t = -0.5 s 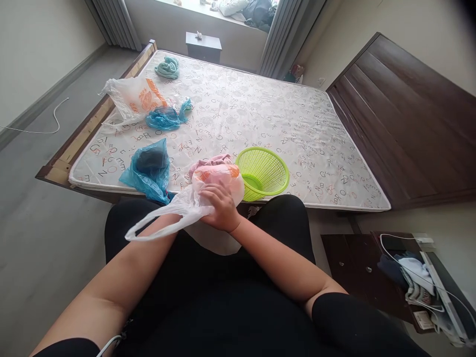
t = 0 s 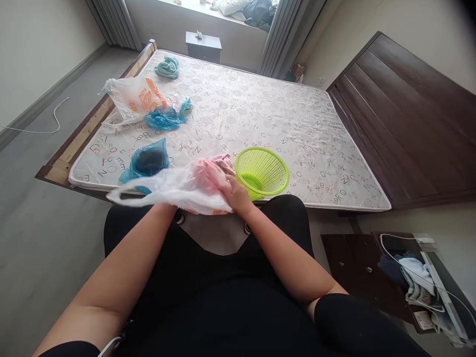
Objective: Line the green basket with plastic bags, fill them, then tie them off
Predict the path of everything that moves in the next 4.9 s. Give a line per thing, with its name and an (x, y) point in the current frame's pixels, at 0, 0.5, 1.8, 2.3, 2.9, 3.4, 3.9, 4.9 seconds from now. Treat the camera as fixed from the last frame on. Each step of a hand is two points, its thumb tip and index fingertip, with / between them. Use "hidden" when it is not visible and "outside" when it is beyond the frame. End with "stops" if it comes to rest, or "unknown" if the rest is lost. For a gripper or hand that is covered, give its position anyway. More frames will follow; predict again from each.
white plastic bag with orange print: (187, 189) (199, 181) (215, 101) (198, 153) stops
red plastic bag: (210, 177) (127, 157) (198, 146) hidden hidden hidden hidden hidden
blue bag with red drawstring: (147, 164) (147, 164) (147, 164) (147, 164) (153, 172) (167, 191) (182, 227) (203, 209)
right hand: (218, 186)/(220, 177) (214, 183)/(215, 181) (225, 132)/(223, 123) (205, 184)/(203, 169) (211, 203)/(203, 198) (204, 202)/(204, 187) (207, 205)/(203, 203) (229, 189)/(226, 189)

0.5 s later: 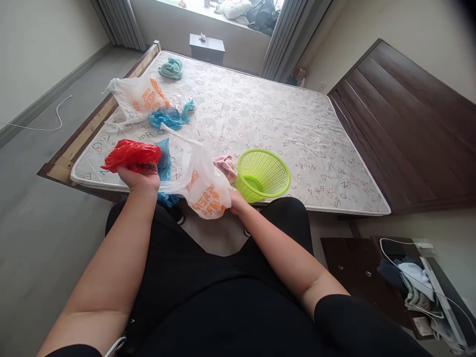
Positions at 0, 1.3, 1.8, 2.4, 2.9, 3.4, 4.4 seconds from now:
white plastic bag with orange print: (203, 181) (221, 103) (201, 154) stops
red plastic bag: (132, 156) (202, 146) hidden hidden hidden hidden hidden
blue bag with red drawstring: (163, 164) (163, 164) (163, 164) (160, 172) (174, 199) (191, 229) (208, 211)
left hand: (124, 156)/(134, 158) (200, 180)/(199, 177) (187, 180)/(185, 179) (175, 178)/(172, 180) (189, 178)/(189, 184) (205, 205)/(208, 203) (196, 186)/(194, 175)
right hand: (217, 184)/(217, 182) (229, 134)/(227, 125) (207, 184)/(205, 170) (213, 204)/(205, 199) (206, 202)/(206, 188) (209, 206)/(205, 204) (231, 190)/(228, 190)

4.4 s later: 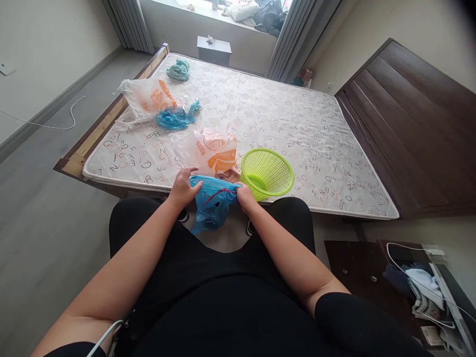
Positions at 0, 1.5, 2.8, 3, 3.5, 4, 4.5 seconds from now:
blue bag with red drawstring: (213, 201) (211, 203) (218, 198) (217, 201) (211, 218) (219, 214) (209, 195)
left hand: (200, 183)/(199, 173) (197, 172)/(200, 180) unknown
right hand: (234, 188)/(232, 188) (229, 182)/(227, 183) (216, 207)/(215, 209) (228, 206)/(227, 209) (216, 210)/(212, 194) (229, 178)/(225, 182) (237, 175)/(241, 180)

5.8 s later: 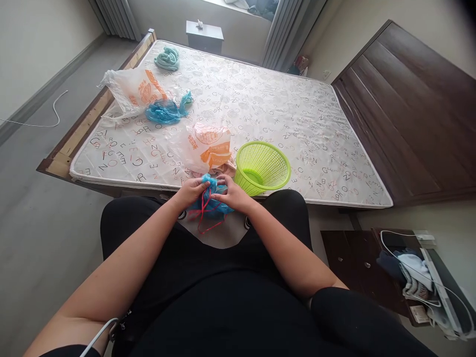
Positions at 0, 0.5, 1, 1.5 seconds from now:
left hand: (212, 181)/(210, 188) (205, 178)/(195, 187) (210, 179)/(204, 189) (185, 186)/(184, 180)
right hand: (211, 197)/(215, 182) (227, 179)/(229, 183) (210, 194)/(212, 190) (237, 182)/(234, 178)

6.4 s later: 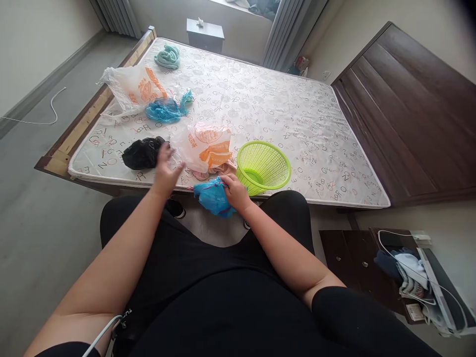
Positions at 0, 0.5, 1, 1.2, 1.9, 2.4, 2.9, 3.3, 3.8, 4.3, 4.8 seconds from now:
blue bag with red drawstring: (214, 197) (212, 185) (214, 184) (205, 188) (334, 147) (257, 156) (255, 161) (222, 174) (225, 185) (228, 174) (234, 168)
green plastic basket: (263, 168) (263, 168) (263, 168) (263, 168) (263, 168) (263, 168) (263, 168) (227, 185) (213, 191) (226, 179) (227, 178)
left hand: (188, 164)/(179, 149) (184, 174)/(187, 170) (186, 162)/(189, 164) (200, 167)/(199, 174) (204, 168)/(201, 169) (213, 192)/(213, 191) (216, 189)/(217, 182) (220, 180)/(207, 160) (211, 185)/(210, 181) (203, 175)/(198, 173) (198, 167)/(200, 165)
right hand: (223, 185)/(217, 177) (244, 170)/(236, 168) (240, 176)/(236, 170) (215, 213)/(213, 184) (428, 139)/(438, 118) (279, 174)/(275, 170) (274, 178)/(283, 162) (248, 188)/(262, 167) (243, 187)/(247, 172) (258, 172)/(262, 169) (270, 169)/(267, 167)

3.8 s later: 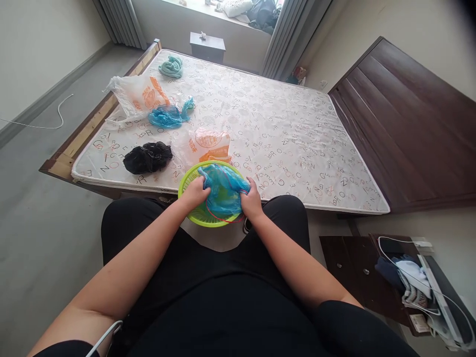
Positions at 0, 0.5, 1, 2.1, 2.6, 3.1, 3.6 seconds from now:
blue bag with red drawstring: (225, 189) (227, 178) (233, 173) (229, 182) (225, 191) (223, 187) (221, 193)
green plastic basket: (212, 194) (225, 183) (226, 182) (226, 182) (226, 182) (226, 182) (221, 192)
left hand: (211, 189)/(210, 185) (202, 179)/(198, 177) (198, 172)/(199, 170) (200, 179)/(199, 171) (200, 176)/(198, 171) (202, 176)/(199, 170) (195, 170)/(193, 171)
right hand: (241, 192)/(246, 177) (256, 176)/(260, 174) (268, 174)/(265, 172) (258, 179)/(260, 174) (250, 184)/(249, 186) (250, 185)/(250, 183) (252, 182)/(253, 181)

